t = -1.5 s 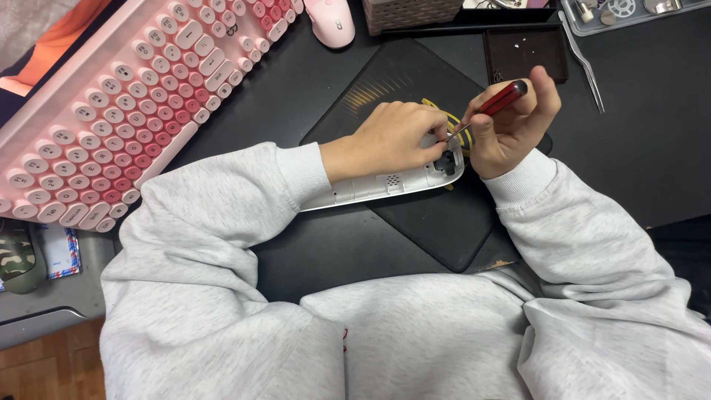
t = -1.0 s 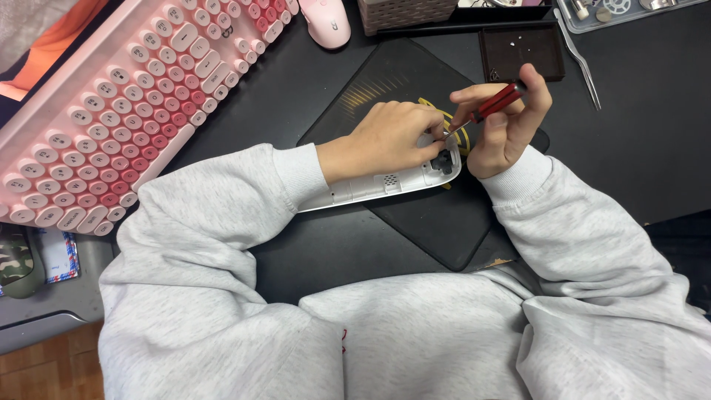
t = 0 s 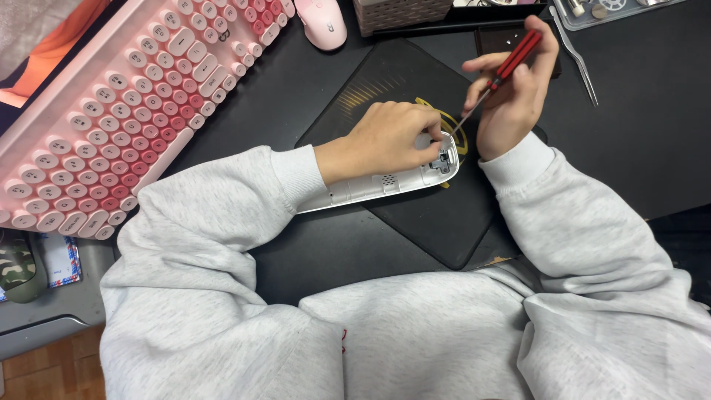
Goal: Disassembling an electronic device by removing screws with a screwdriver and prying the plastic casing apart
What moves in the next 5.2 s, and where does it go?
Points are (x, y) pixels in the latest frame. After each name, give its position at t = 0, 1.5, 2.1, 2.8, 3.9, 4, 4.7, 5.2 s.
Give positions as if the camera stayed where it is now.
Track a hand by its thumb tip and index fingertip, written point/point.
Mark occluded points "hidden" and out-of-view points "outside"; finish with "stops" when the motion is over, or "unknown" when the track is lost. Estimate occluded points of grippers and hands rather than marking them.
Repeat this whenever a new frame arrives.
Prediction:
red-handled screwdriver: (499, 79) (449, 98) stops
left hand: (438, 144)/(429, 145) (433, 138)/(429, 133) (429, 128)/(429, 137) stops
right hand: (521, 61)/(526, 22) (452, 82)/(440, 52) stops

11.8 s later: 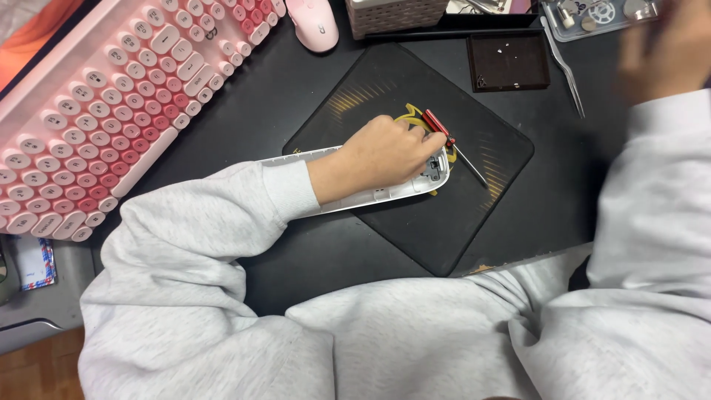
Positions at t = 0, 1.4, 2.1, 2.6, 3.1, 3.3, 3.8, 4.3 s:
red-handled screwdriver: (452, 143) (461, 97) (481, 84) (480, 97) (479, 110) (476, 113) stops
long white plastic device casing: (355, 194) (357, 193) (354, 168) stops
left hand: (425, 155)/(430, 134) (424, 139)/(428, 134) (404, 103)/(406, 94) (413, 102)/(415, 94) (424, 109)/(420, 104) (431, 115)/(425, 108) (427, 120)/(423, 115) (431, 117)/(422, 113)
right hand: (641, 16)/(651, 8) (467, 61)/(459, 47) (491, 75)/(526, 29) (483, 99)/(515, 62) (465, 112)/(501, 92) (460, 118)/(498, 100) (456, 110)/(493, 107) (454, 108)/(485, 104)

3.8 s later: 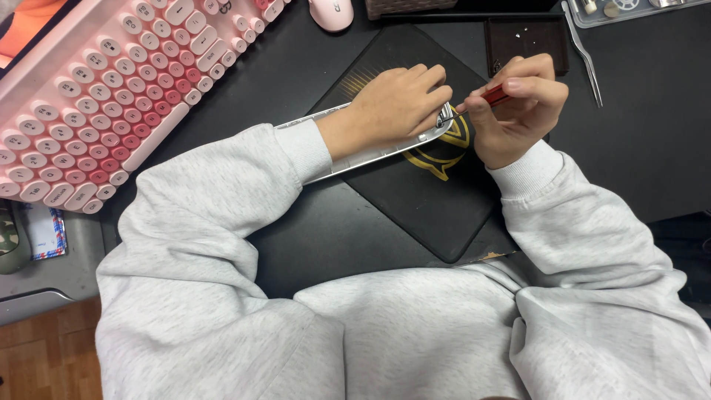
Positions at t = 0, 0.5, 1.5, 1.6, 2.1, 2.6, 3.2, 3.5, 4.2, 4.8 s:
red-handled screwdriver: (491, 97) (488, 97) (484, 99) (485, 100) (488, 103) (492, 102) (491, 98) (491, 98) (483, 118) (566, 31)
left hand: (439, 105)/(434, 100) (442, 101)/(434, 98) (450, 112)/(444, 108) (451, 114)/(445, 110) (451, 122)/(448, 116) (451, 124)/(448, 120) (451, 124)/(450, 123) (451, 124)/(450, 122) (453, 123)/(443, 126) (458, 110)/(450, 107)
right hand: (470, 91)/(510, 87) (468, 91)/(501, 85) (473, 99)/(500, 89) (477, 101)/(503, 91) (484, 102)/(512, 92) (491, 100)/(517, 90) (491, 98)/(515, 88) (490, 98)/(514, 87) (486, 124)/(488, 105) (585, 22)/outside

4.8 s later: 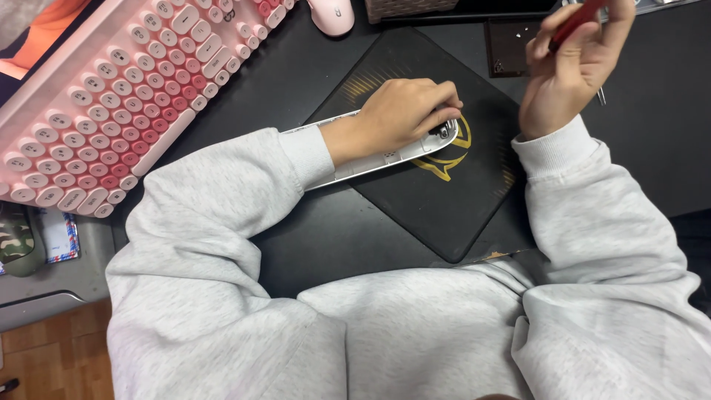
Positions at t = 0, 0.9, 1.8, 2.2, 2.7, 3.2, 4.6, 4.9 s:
red-handled screwdriver: (564, 31) (498, 87) (465, 110) stops
long white plastic device casing: (363, 160) (363, 162) (364, 132) (359, 133) (358, 143) stops
left hand: (458, 111)/(450, 109) (458, 117)/(451, 114) (442, 128)/(441, 138) (444, 130)/(443, 142) (449, 133)/(445, 143) (457, 138)/(450, 140) stops
right hand: (584, 22)/outside (474, 70)/(473, 76) (460, 102)/(445, 99) (456, 104)/(441, 101) (457, 102)/(441, 101) (450, 99)/(442, 100) (437, 99)/(443, 98) (438, 100)/(443, 98)

